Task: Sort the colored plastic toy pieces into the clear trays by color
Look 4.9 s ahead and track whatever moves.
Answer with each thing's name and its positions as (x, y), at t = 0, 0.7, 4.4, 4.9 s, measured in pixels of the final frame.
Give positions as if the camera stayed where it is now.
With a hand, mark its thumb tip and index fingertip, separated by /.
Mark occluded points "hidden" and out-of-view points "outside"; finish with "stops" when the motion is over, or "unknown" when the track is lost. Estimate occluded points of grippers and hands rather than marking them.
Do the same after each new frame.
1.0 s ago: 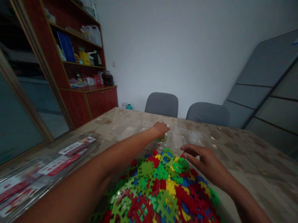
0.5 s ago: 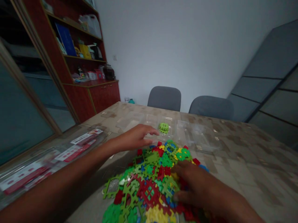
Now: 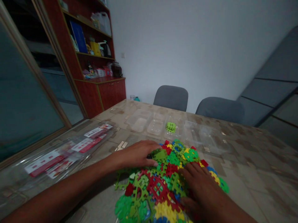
green plastic gear: hidden (126, 206) (139, 191) (161, 174)
left hand: (157, 168)/(164, 153) (151, 178)/(155, 167) (136, 196)/(146, 190) (159, 181)/(167, 174)
right hand: (186, 197)/(177, 176) (170, 201)/(165, 199) unknown

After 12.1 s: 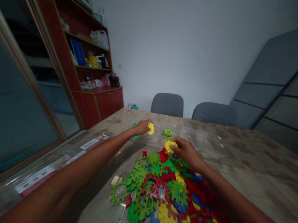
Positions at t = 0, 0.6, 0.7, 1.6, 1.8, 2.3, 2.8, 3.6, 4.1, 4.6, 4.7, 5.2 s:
left hand: (154, 127)/(154, 124) (144, 142)/(150, 139) (146, 154)/(151, 152) (144, 184)/(150, 179) (150, 210)/(160, 185) (159, 214)/(170, 192) (155, 214)/(171, 192) (158, 203)/(166, 170) outside outside outside outside/(190, 193)
right hand: (170, 146)/(169, 147) (167, 142)/(163, 142) (174, 156)/(170, 159) (188, 196)/(184, 195) (191, 198)/(186, 191) (187, 218)/(176, 194) (187, 216)/(181, 203) outside outside outside (207, 221)/(201, 218) (210, 189)/(211, 191)

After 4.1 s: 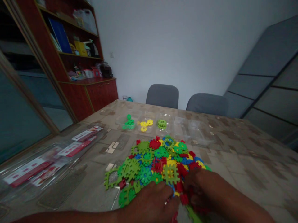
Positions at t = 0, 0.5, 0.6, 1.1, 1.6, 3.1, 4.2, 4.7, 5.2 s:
bunch of red plastic pieces: hidden hidden hidden (167, 178) (178, 175) (203, 136) (198, 137) stops
lime green square window piece: (171, 173) (171, 173) (171, 173) (171, 173) (171, 173) (171, 173) (171, 173) (171, 173) (167, 179)
left hand: (173, 209)/(173, 206) outside/(179, 218) outside (172, 200)/(179, 173) (186, 195)/(187, 169) (206, 134)/(203, 129) (146, 205)/(161, 175) (142, 179)/(153, 168) (141, 178)/(150, 159)
right hand: (200, 198)/(191, 198) (189, 201)/(183, 198) (192, 195)/(187, 194) (198, 170)/(198, 171) (198, 160)/(199, 161) (211, 135)/(209, 133) (198, 179)/(191, 163) (185, 175)/(181, 172) (170, 193)/(165, 174)

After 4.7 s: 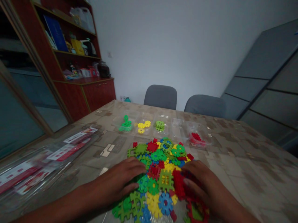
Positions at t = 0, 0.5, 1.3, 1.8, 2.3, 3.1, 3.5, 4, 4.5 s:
lime green square window piece: (166, 180) (164, 185) (170, 180) (170, 179) (169, 181) (170, 175) (166, 163) (148, 164) (151, 180)
lime green toothed tile piece: (141, 149) (141, 149) (140, 147) (142, 147) (142, 154) (144, 157) (152, 166) hidden hidden
left hand: (138, 185)/(149, 173) (137, 184)/(147, 163) (136, 153)/(142, 141) (141, 154)/(145, 141) (144, 164)/(150, 144) (144, 167)/(152, 146) (151, 185)/(159, 151) (130, 174)/(139, 160) (129, 186)/(141, 169)
right hand: (183, 181)/(179, 177) (167, 199)/(163, 179) (176, 196)/(168, 170) (173, 191)/(167, 169) (175, 197)/(166, 172) (173, 185)/(167, 166) (169, 172)/(165, 157) (150, 177)/(149, 160) (160, 195)/(152, 169)

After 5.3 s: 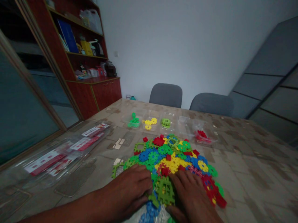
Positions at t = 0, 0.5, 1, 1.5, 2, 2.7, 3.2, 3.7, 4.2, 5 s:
lime green square window piece: (165, 190) (167, 193) (163, 181) (156, 200) (151, 168) (168, 122) (165, 124) (162, 121) (163, 121) (165, 123)
lime green solid tile piece: hidden hidden (183, 185) (167, 201) (176, 188) (174, 122) hidden hidden hidden hidden
left hand: (151, 196)/(150, 198) (170, 215)/(174, 186) (163, 195)/(174, 168) (153, 217)/(167, 178) (153, 178)/(163, 148) (165, 128)/(168, 121) (159, 123)/(162, 124) (154, 122)/(158, 123) (155, 125)/(160, 125) (155, 126)/(160, 125)
right hand: (175, 203)/(167, 177) (178, 208)/(173, 185) (193, 195)/(180, 174) (174, 217)/(161, 184) (182, 194)/(172, 173) (173, 126)/(173, 120) (168, 125)/(169, 121) (160, 127)/(161, 125) (160, 127)/(161, 125) (170, 121)/(171, 117)

